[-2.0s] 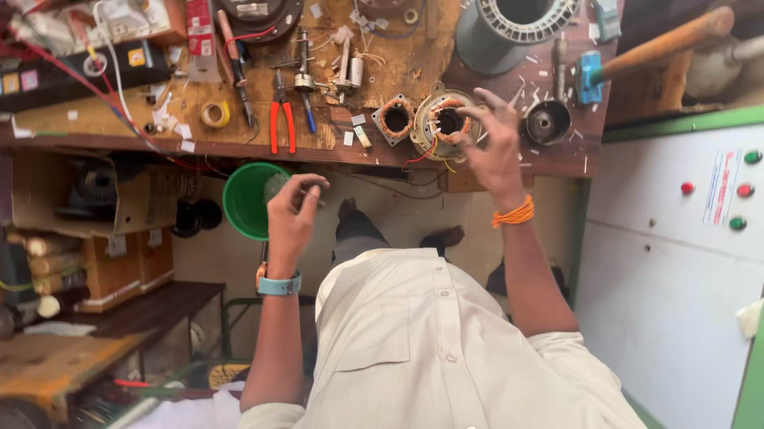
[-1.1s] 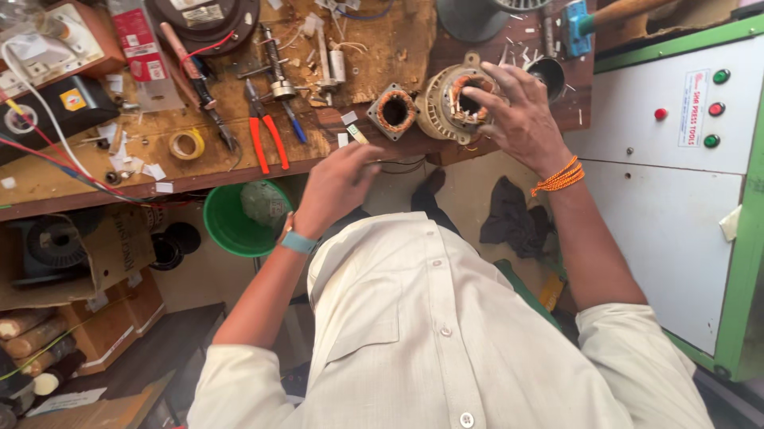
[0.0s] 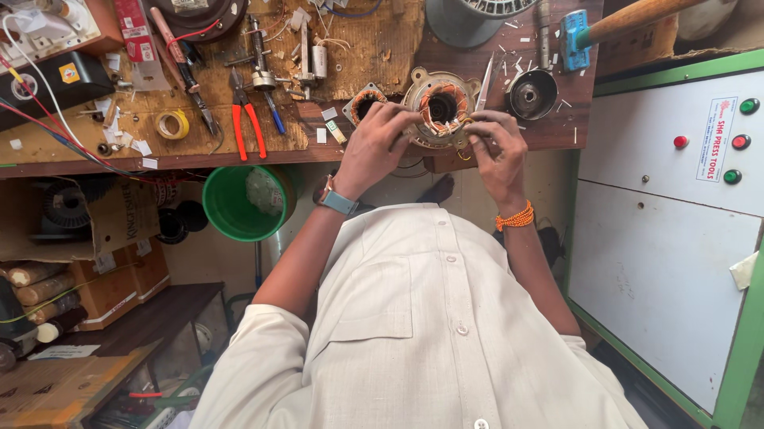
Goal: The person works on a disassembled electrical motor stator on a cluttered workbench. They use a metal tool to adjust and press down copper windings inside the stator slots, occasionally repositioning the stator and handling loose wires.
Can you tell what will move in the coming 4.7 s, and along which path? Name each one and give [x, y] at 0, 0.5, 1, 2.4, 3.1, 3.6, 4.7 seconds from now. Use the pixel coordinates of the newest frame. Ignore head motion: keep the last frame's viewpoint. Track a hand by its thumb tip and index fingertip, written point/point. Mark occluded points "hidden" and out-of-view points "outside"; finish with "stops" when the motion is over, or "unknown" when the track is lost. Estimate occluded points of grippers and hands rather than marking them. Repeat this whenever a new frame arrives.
copper-wound stator in round beige housing: [439, 108] [453, 113] [454, 123] [514, 175] [546, 212] [522, 207] [493, 138]
left hand: [410, 138]/[421, 116] [432, 153]/[436, 134] [434, 151]/[443, 133] [496, 199]/[497, 189] [525, 219]/[523, 214] [495, 218]/[499, 211] [478, 160]/[471, 154]
right hand: [472, 132]/[467, 125] [482, 125]/[488, 108] [480, 130]/[484, 123] [519, 196]/[526, 186] [551, 235]/[557, 224] [526, 236]/[535, 221] [497, 168]/[508, 154]

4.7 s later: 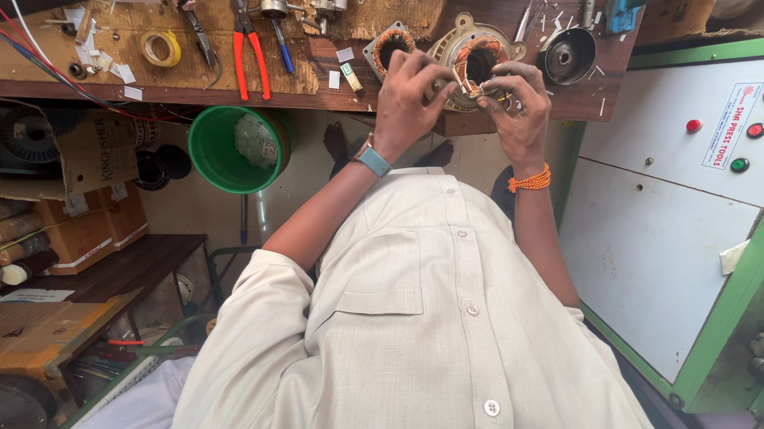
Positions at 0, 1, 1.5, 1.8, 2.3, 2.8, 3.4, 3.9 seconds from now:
copper-wound stator in round beige housing: [473, 64] [445, 54] [453, 59] [426, 57] [407, 22] outside outside outside
left hand: [455, 89]/[448, 80] [414, 80]/[407, 25] [422, 97]/[427, 55] [400, 89]/[398, 52] [372, 57]/[365, 0] [400, 20]/outside outside outside
right hand: [473, 99]/[486, 85] [447, 89]/[458, 75] [475, 92]/[491, 74] [500, 64]/[514, 66] [439, 59]/[463, 54] [477, 13]/[485, 13] outside outside

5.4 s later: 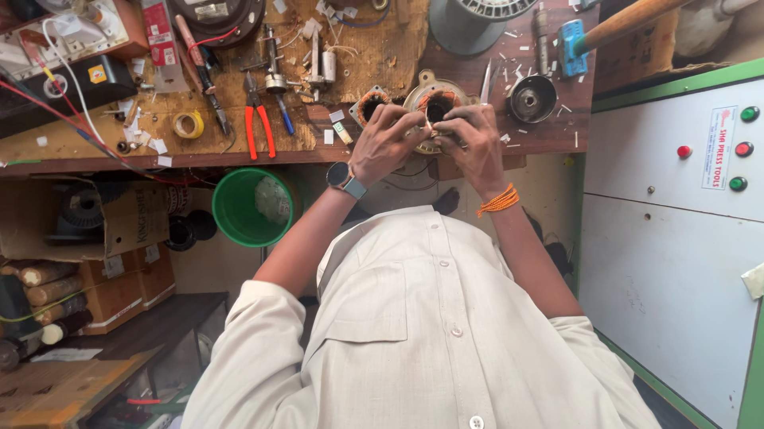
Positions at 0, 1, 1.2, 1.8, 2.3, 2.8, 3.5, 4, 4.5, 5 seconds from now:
copper-wound stator in round beige housing: [438, 112] [457, 103] [456, 106] [456, 131] [465, 154] [478, 153] [471, 149] [467, 142] [464, 151] [474, 150]
left hand: [413, 141]/[429, 128] [442, 134]/[453, 122] [438, 137]/[445, 128] [430, 166]/[439, 129] [443, 187]/[451, 156] [460, 176]/[468, 168] [455, 170]/[459, 161] [464, 177]/[471, 164] [445, 178]/[456, 143] [454, 178]/[465, 144]
right hand: [434, 141]/[437, 124] [459, 133]/[460, 113] [462, 136]/[460, 117] [443, 169]/[445, 153] [462, 193]/[470, 184] [474, 184]/[483, 180] [469, 182]/[477, 180] [460, 179]/[474, 169] [467, 184]/[473, 180] [465, 185]/[471, 172]

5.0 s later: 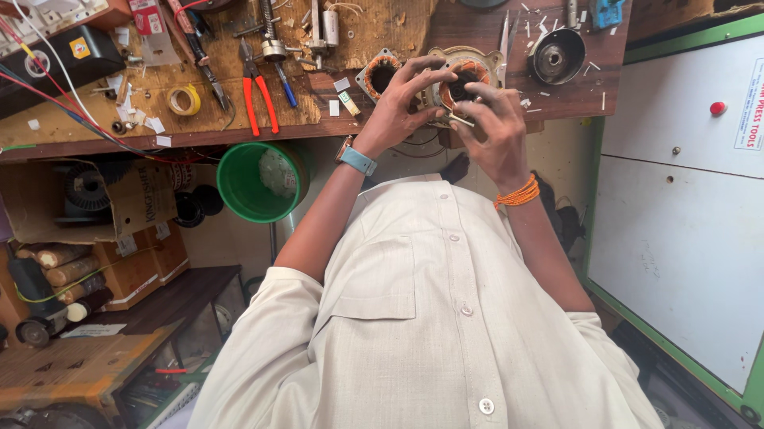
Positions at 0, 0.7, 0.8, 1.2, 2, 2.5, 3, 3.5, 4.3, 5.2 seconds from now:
copper-wound stator in round beige housing: [464, 83] [470, 66] [474, 66] [502, 65] [478, 103] [481, 111] [494, 111] [494, 123] [495, 113] [476, 80]
left hand: [444, 117]/[454, 76] [460, 102]/[466, 74] [467, 99]/[470, 81] [490, 94]/[496, 84] [458, 127]/[468, 113] [455, 125]/[457, 116] [477, 139]/[483, 127] [469, 150]/[473, 142] [476, 155]/[490, 138] [466, 120]/[479, 107]
right hand: [455, 124]/[461, 109] [488, 85]/[488, 85] [490, 87]/[491, 85] [502, 104]/[516, 82] [468, 142]/[489, 121] [483, 146]/[492, 143] [492, 147]/[500, 143] [486, 160]/[495, 149] [498, 155]/[502, 149] [486, 126]/[491, 121]

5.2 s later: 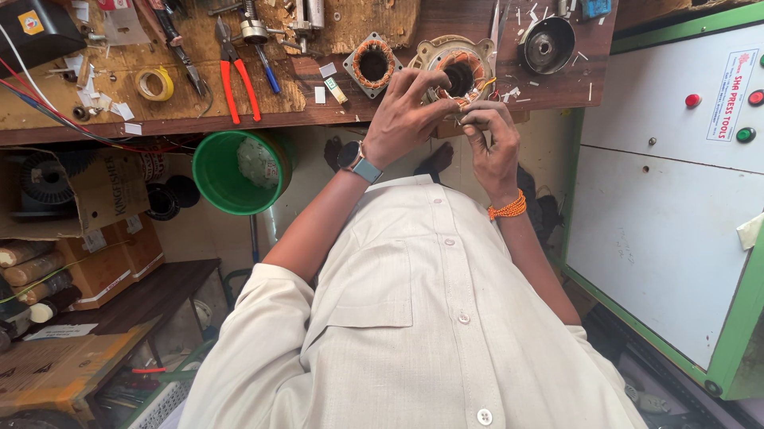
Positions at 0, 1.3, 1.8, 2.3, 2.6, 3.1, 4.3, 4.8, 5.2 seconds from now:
copper-wound stator in round beige housing: [452, 75] [429, 83] [447, 49] [489, 44] [488, 52] [462, 59] [462, 59] [457, 62] [450, 66]
steel scissors: [493, 36] [493, 36] [486, 45] [523, 76] [550, 98] [592, 132] [490, 117] [478, 120] [475, 118]
left hand: [443, 116]/[455, 103] [397, 95]/[386, 73] [424, 51]/[413, 15] [479, 81]/[485, 51] [461, 82]/[460, 73] [437, 88]/[430, 86] [426, 99]/[426, 89] [415, 90]/[429, 78] [413, 93]/[423, 84]
right hand: [463, 122]/[467, 117] [471, 72]/[481, 63] [477, 73]/[490, 31] [504, 81]/[525, 47] [505, 89]/[528, 63] [583, 133]/[592, 140] [449, 120]/[458, 104] [444, 126]/[455, 117] [437, 121]/[447, 110]

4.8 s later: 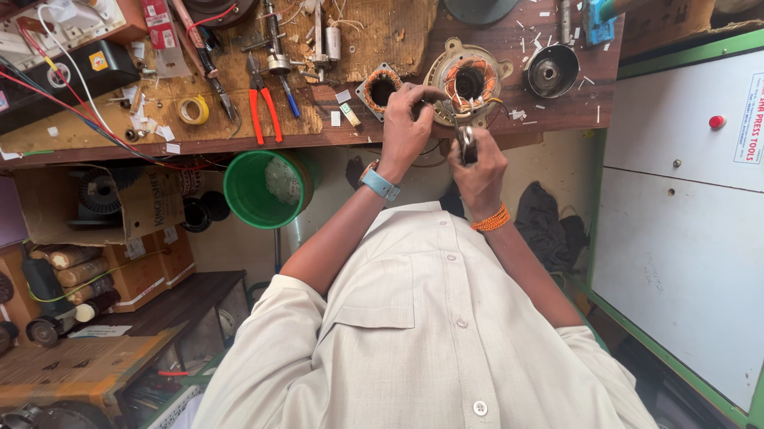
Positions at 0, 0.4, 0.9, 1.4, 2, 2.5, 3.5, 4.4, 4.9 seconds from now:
copper-wound stator in round beige housing: [467, 81] [460, 84] [457, 85] [455, 95] [461, 98] [454, 96] [435, 133] stops
steel scissors: [463, 129] [459, 125] [447, 131] [443, 158] [454, 172] [443, 164] [410, 173] [485, 174] [478, 102]
left hand: [426, 108]/[440, 96] [424, 110]/[433, 102] [407, 129]/[429, 107] [396, 142]/[415, 130] [440, 114]/[437, 107] [427, 121]/[426, 117] [355, 144]/[365, 139] [323, 408]/[350, 386] unknown
right hand: [455, 142]/[465, 133] [448, 137]/[457, 127] [440, 137]/[448, 127] [437, 162]/[445, 153] [446, 151]/[457, 147] [436, 144]/[448, 135] [406, 178]/[414, 170] [486, 167]/[489, 156] [485, 127]/[482, 112]

